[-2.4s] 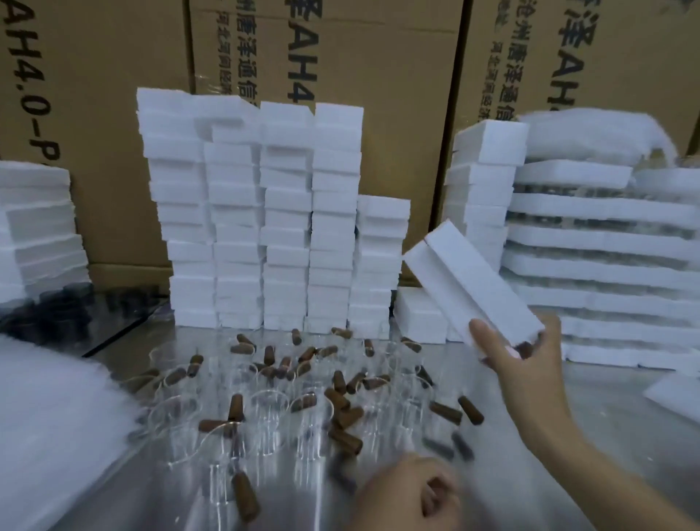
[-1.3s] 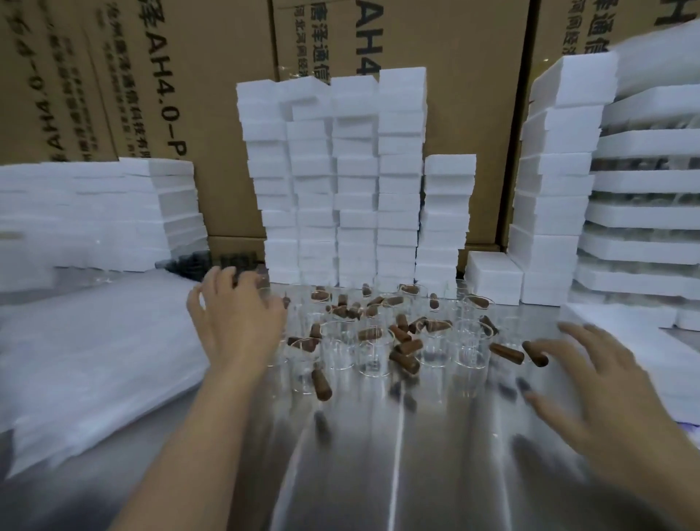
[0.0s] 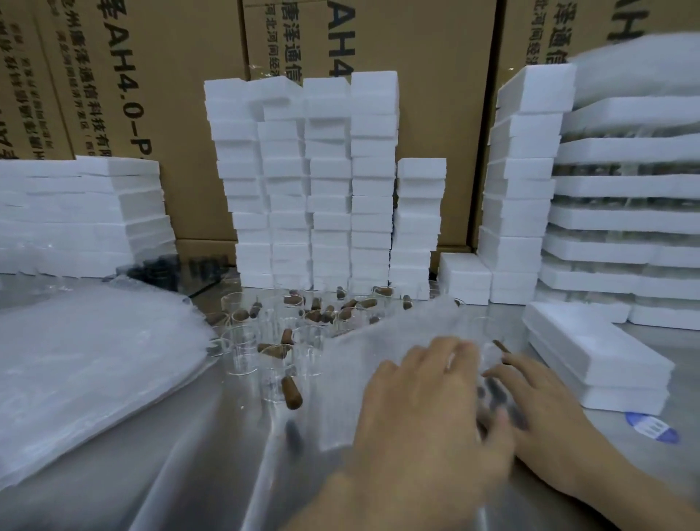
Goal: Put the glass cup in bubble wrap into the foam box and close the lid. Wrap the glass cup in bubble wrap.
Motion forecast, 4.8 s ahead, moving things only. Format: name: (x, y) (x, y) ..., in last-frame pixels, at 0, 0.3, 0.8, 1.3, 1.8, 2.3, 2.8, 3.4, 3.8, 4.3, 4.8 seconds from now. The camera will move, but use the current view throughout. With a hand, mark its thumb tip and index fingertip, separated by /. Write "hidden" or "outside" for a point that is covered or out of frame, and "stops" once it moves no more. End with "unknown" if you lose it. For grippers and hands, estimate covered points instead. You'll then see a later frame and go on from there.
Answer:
bubble wrap bag: (388, 356) (440, 443) (433, 472) (438, 482) stops
glass cup with wooden handle: (480, 334) (480, 334) (480, 334) (480, 334) (498, 341) (532, 334) (447, 325) (448, 310) (430, 300) (428, 296) (442, 306)
left hand: (502, 396)/(477, 334) (558, 468)/(552, 417) (466, 481)/(472, 423) (474, 472)/(467, 408) (475, 470)/(464, 407) (476, 447)/(465, 398) (463, 347)/(435, 292) (452, 343)/(433, 273) (452, 336)/(424, 267) (453, 334)/(417, 259) (477, 346)/(440, 261)
right hand: (480, 408)/(481, 380) (499, 410)/(487, 372) (496, 393)/(490, 353) (501, 387)/(503, 350) (507, 382)/(505, 364) (553, 347)/(543, 341) (514, 348)/(500, 351) (502, 349)/(502, 321) (505, 341)/(514, 302) (502, 346)/(510, 311) (535, 315)/(498, 313)

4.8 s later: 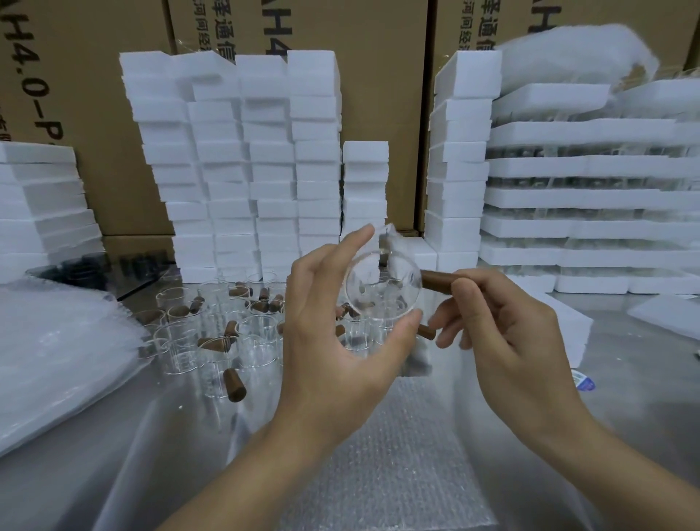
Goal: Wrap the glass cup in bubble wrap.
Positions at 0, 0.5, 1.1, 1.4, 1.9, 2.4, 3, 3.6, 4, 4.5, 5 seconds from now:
glass cup with wooden handle: (383, 280) (384, 291) (397, 306) (400, 310) (397, 300) (407, 304) (413, 321) (406, 303) (395, 317) (398, 329) (448, 293)
left hand: (412, 313)/(373, 230) (417, 317)/(377, 235) (406, 345)/(396, 258) (425, 347)/(390, 276) (423, 320)/(375, 274) (423, 333)/(378, 251) (407, 350)/(400, 286) (405, 340)/(382, 284) (413, 351)/(392, 281) (416, 367)/(399, 295) (446, 426)/(401, 419)
right hand: (464, 278)/(432, 281) (466, 281)/(435, 289) (429, 315)/(408, 323) (439, 310)/(432, 295) (408, 340)/(418, 275) (413, 333)/(425, 276) (412, 349)/(411, 283) (416, 344)/(420, 284) (410, 347)/(412, 289) (423, 344)/(413, 359) (459, 319)/(454, 329)

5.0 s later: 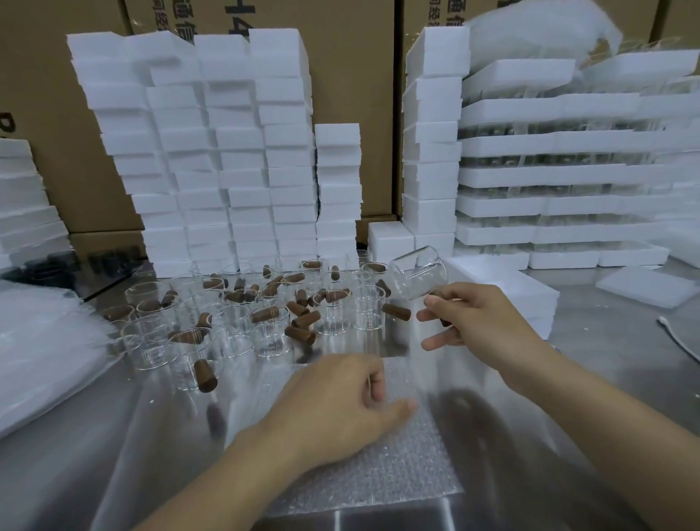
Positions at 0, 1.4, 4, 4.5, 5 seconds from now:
bubble wrap bag: (350, 443) (342, 402) (414, 341) (423, 342) (380, 316)
glass cup with wooden handle: (417, 273) (372, 312) (372, 314) (378, 313) (345, 306)
left hand: (416, 402)/(374, 398) (350, 320)/(338, 350) (396, 321)/(363, 269) (384, 313)/(357, 273) (346, 276)/(343, 276)
right hand: (429, 298)/(425, 308) (408, 328)/(419, 344) unknown

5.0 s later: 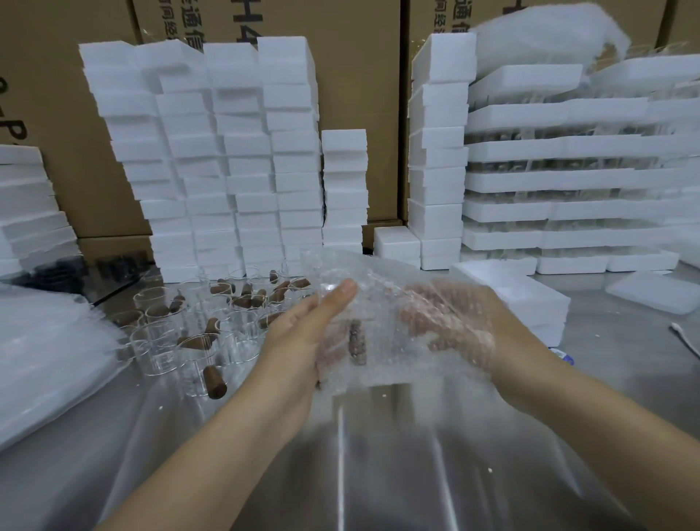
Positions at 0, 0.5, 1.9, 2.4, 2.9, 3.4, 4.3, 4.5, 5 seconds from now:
white foam box base: (520, 293) (520, 293) (520, 293) (520, 293) (520, 293) (520, 293) (520, 293) (513, 293) (448, 255)
bubble wrap bag: (394, 323) (381, 322) (383, 328) (365, 332) (367, 328) (369, 350) (377, 347) (362, 328) (323, 272)
glass cup with wooden handle: (355, 312) (354, 309) (367, 320) (357, 322) (362, 319) (366, 330) (370, 327) (351, 321) (314, 277)
left hand: (358, 282)/(353, 282) (349, 280)/(353, 290) (368, 291)/(399, 311) (347, 297)/(375, 330) (358, 297)/(378, 335) (365, 301)/(395, 334) (383, 296)/(372, 298) (376, 316)/(340, 301) (305, 259)/(315, 274)
right hand: (417, 300)/(398, 298) (379, 320)/(428, 243) (391, 326)/(404, 298) (377, 344)/(369, 332) (387, 353)/(373, 350) (401, 330)/(399, 318) (401, 320)/(382, 325) (456, 294)/(453, 275) (477, 296)/(477, 285)

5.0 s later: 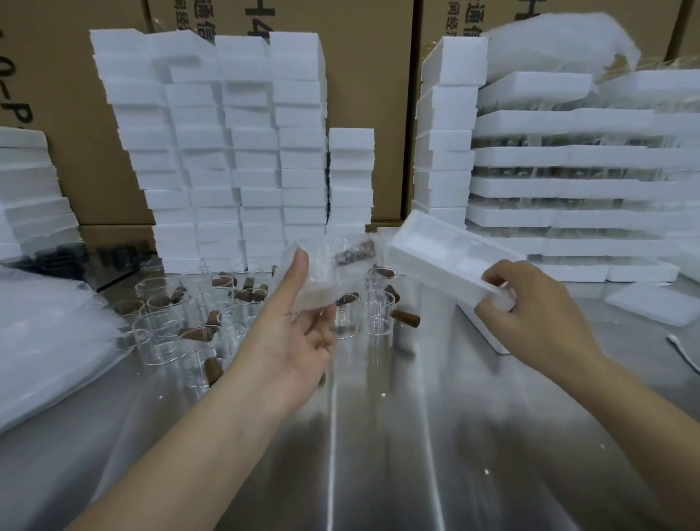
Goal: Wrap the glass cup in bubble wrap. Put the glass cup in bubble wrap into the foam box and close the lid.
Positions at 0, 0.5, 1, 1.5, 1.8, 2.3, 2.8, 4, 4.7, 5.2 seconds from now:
white foam box base: (453, 258) (386, 374) (384, 384) stops
white foam box lid: (487, 328) (487, 328) (487, 328) (487, 328) (487, 328) (487, 328) (487, 328) (497, 314) (369, 282) (402, 280)
bubble wrap bag: (328, 269) (328, 276) (364, 320) (370, 340) (370, 342) (371, 345) (366, 352) (374, 350) stops
glass cup with wooden handle: (319, 274) (326, 292) (355, 320) (361, 341) (361, 341) (363, 344) (356, 350) (362, 348) (360, 354) (360, 354)
left hand: (312, 256)/(319, 272) (369, 293)/(327, 254) (392, 364)/(377, 276) (318, 352)/(353, 315) (379, 359)/(359, 303) (374, 342)/(356, 310) (378, 348)/(363, 312) (379, 346)/(369, 352) (341, 302)/(331, 243) (338, 256)/(322, 237)
right hand: (479, 300)/(480, 289) (433, 396)/(436, 378) (393, 329)/(392, 294) (389, 348)/(417, 347) (387, 359)/(415, 354) (393, 353)/(394, 336) (382, 370)/(366, 334) (494, 338)/(511, 319) (417, 332)/(420, 303) (480, 255)/(493, 207)

